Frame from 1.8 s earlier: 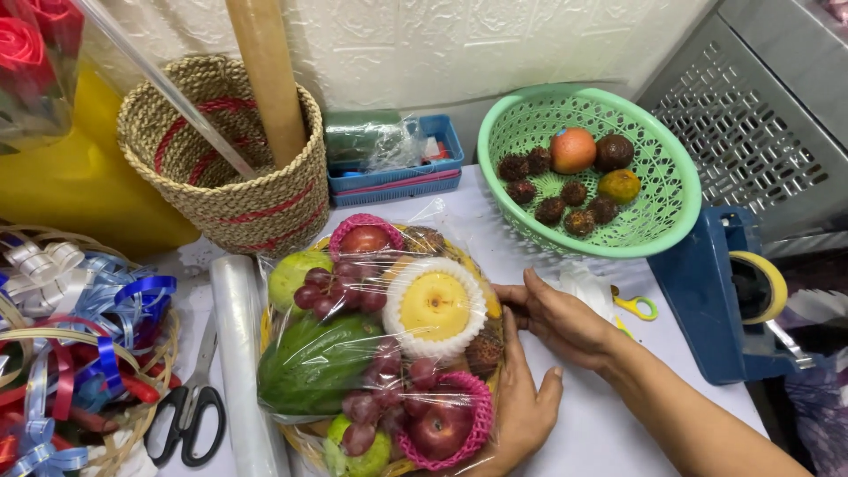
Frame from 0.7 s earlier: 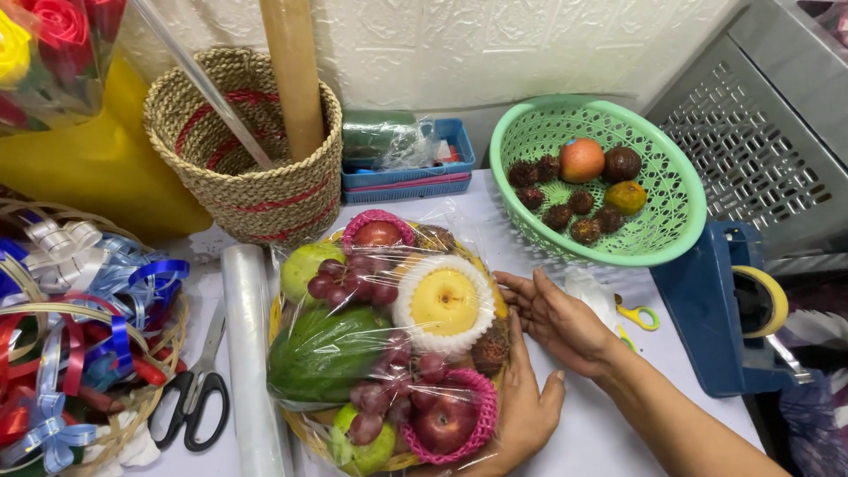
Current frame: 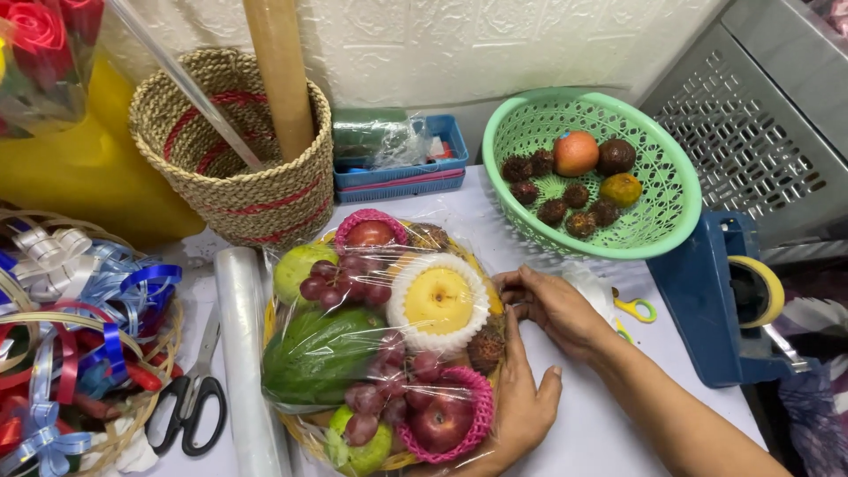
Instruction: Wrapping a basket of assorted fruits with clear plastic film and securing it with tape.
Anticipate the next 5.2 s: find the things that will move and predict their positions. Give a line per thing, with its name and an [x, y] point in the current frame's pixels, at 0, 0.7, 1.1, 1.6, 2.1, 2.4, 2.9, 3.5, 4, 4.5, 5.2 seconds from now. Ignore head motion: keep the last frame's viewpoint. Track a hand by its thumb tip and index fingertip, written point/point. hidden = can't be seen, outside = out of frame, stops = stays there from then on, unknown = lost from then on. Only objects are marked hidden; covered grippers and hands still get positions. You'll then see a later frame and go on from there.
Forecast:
left hand: [557, 370]/[506, 308] [556, 368]/[505, 304] [557, 367]/[504, 306] [558, 367]/[504, 307] [558, 368]/[501, 306] [557, 370]/[514, 312] [554, 369]/[520, 309] [542, 362]/[523, 310] [544, 363]/[520, 310] [549, 364]/[513, 309] [554, 370]/[524, 318]
right hand: [520, 270]/[491, 285] [505, 280]/[500, 270] [492, 284]/[485, 272] [491, 280]/[484, 269] [504, 262]/[500, 257] [511, 267]/[512, 263] [517, 283]/[520, 277] [527, 301]/[515, 283] [524, 285]/[515, 281] [520, 304]/[511, 291] [527, 283]/[526, 286]

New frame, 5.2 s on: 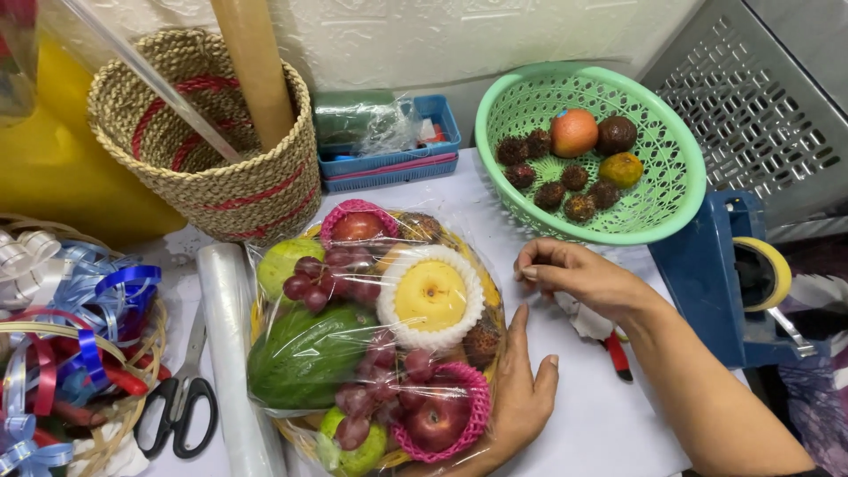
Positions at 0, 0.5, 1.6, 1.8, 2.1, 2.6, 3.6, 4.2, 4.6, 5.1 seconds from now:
left hand: [552, 360]/[521, 307] [553, 359]/[516, 305] [554, 360]/[510, 303] [554, 358]/[509, 306] [553, 359]/[509, 306] [555, 359]/[511, 308] [555, 358]/[514, 310] [559, 364]/[521, 312] [566, 381]/[537, 331] [589, 464]/[598, 407]
right hand: [523, 271]/[523, 274] [490, 273]/[485, 276] [476, 273]/[461, 259] [479, 276]/[479, 263] [480, 275]/[473, 280] [497, 290]/[470, 289] [511, 294]/[474, 287] [505, 284]/[485, 253] [500, 286]/[468, 289] [512, 275]/[490, 301]

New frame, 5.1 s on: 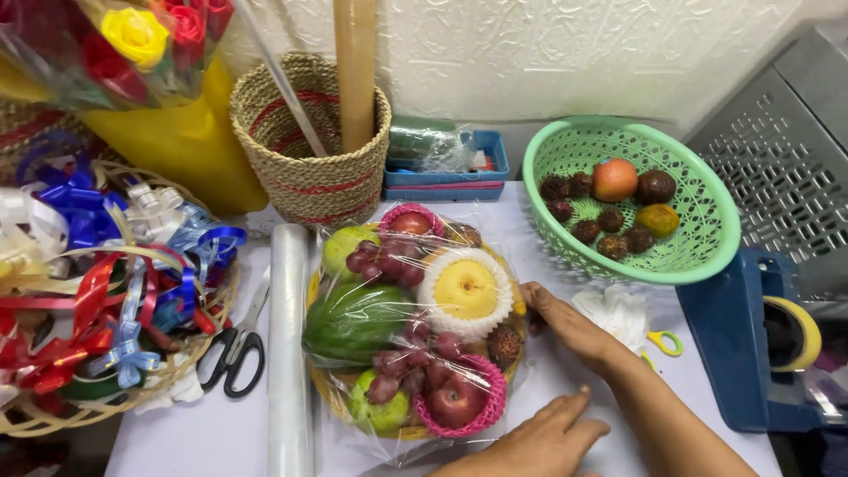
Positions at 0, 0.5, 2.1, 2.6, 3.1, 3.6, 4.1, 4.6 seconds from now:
kitchen knife with red handle: hidden [142, 467] hidden hidden [169, 448] stops
left hand: outside/[606, 430] outside/[532, 449] unknown
right hand: [538, 289]/[514, 313] [549, 305]/[505, 292] [542, 310]/[501, 295] [528, 330]/[505, 288] [579, 299]/[533, 267] [581, 288]/[528, 269] [560, 309]/[521, 270] [573, 301]/[529, 262]

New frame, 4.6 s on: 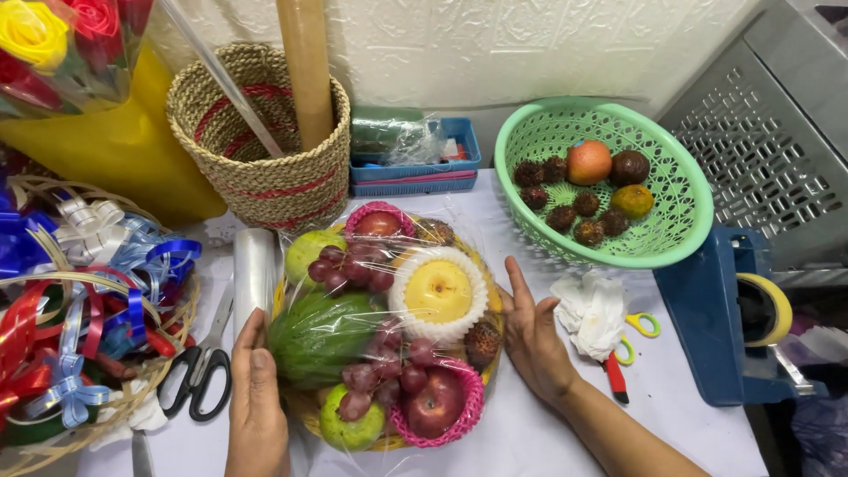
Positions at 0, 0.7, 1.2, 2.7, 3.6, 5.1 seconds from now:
film-covered basket of assorted fruits: [388, 327] [388, 327] [388, 327] [388, 327] [391, 332] [413, 330]
roll of clear plastic film: [257, 352] [251, 365] [253, 367] [229, 380] stops
left hand: [255, 353]/[255, 315] [222, 367]/[207, 330] [260, 385]/[214, 350] outside/[348, 476] [340, 455]/[296, 392] outside/[272, 458]
right hand: [555, 301]/[509, 259] [551, 303]/[508, 259] [533, 312]/[496, 265] [542, 291]/[503, 253] [529, 265]/[480, 233] [587, 308]/[544, 269]

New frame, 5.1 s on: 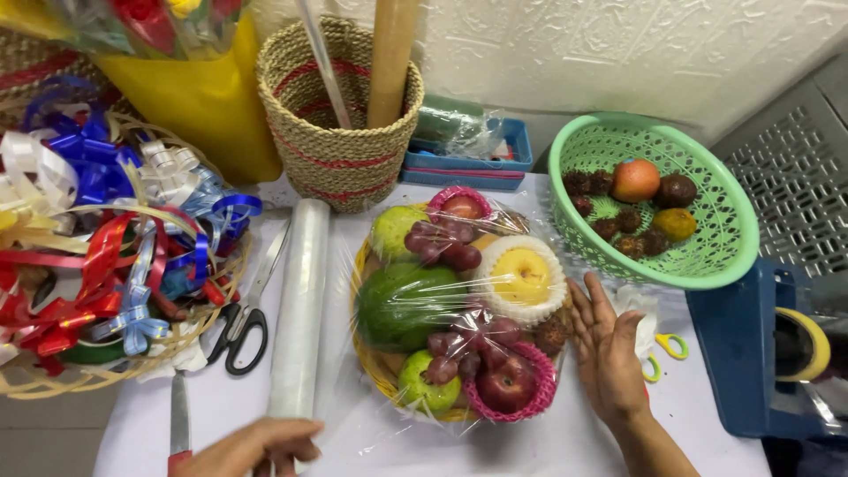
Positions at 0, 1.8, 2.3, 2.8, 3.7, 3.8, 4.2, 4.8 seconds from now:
roll of clear plastic film: [299, 325] [302, 331] [293, 333] [292, 332] [285, 335] [285, 334] [281, 336] [280, 339]
red box cutter: hidden [624, 239] [324, 230] [313, 212] [300, 249] [298, 249] [294, 250] [295, 263]
left hand: [285, 452]/[316, 411] [309, 292]/[280, 232] [296, 290]/[293, 237] [304, 296]/[292, 236] [295, 296]/[295, 246] [295, 296]/[292, 246] stops
right hand: [639, 312]/[589, 273] [698, 235]/[654, 212] [359, 201]/[357, 198] [357, 176]/[356, 182] [315, 246]/[322, 236] [311, 245]/[321, 235] [303, 246]/[312, 238] [304, 257]/[300, 250]

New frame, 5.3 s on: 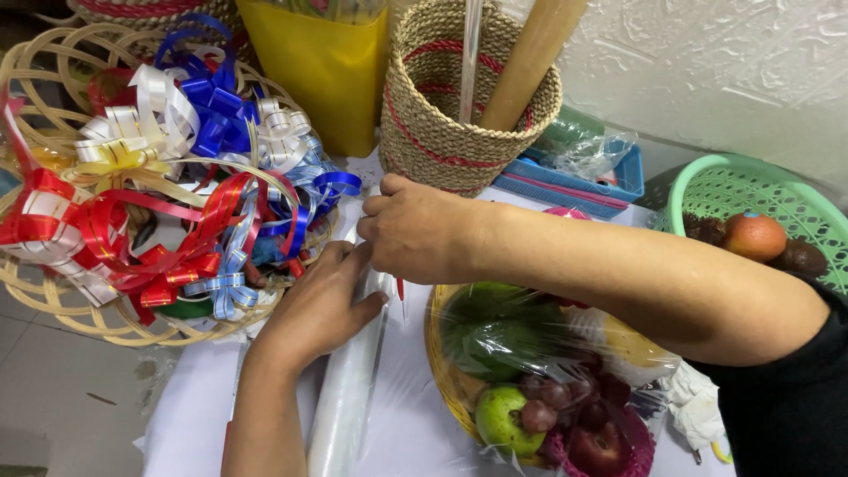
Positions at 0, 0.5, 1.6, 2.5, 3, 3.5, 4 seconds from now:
red box cutter: [400, 286] [406, 256] [412, 230] [414, 222] [415, 213] hidden hidden
left hand: [384, 295]/[375, 248] [380, 296]/[382, 241] [377, 298]/[381, 239] [374, 300]/[379, 243] [375, 300]/[379, 239] [379, 303]/[396, 252] [385, 301]/[395, 252]
right hand: [390, 264]/[395, 256] [408, 241]/[405, 232] [412, 216]/[417, 208] [406, 183]/[418, 194] [414, 155]/[419, 163] [398, 177]/[414, 175] [402, 158]/[421, 154]

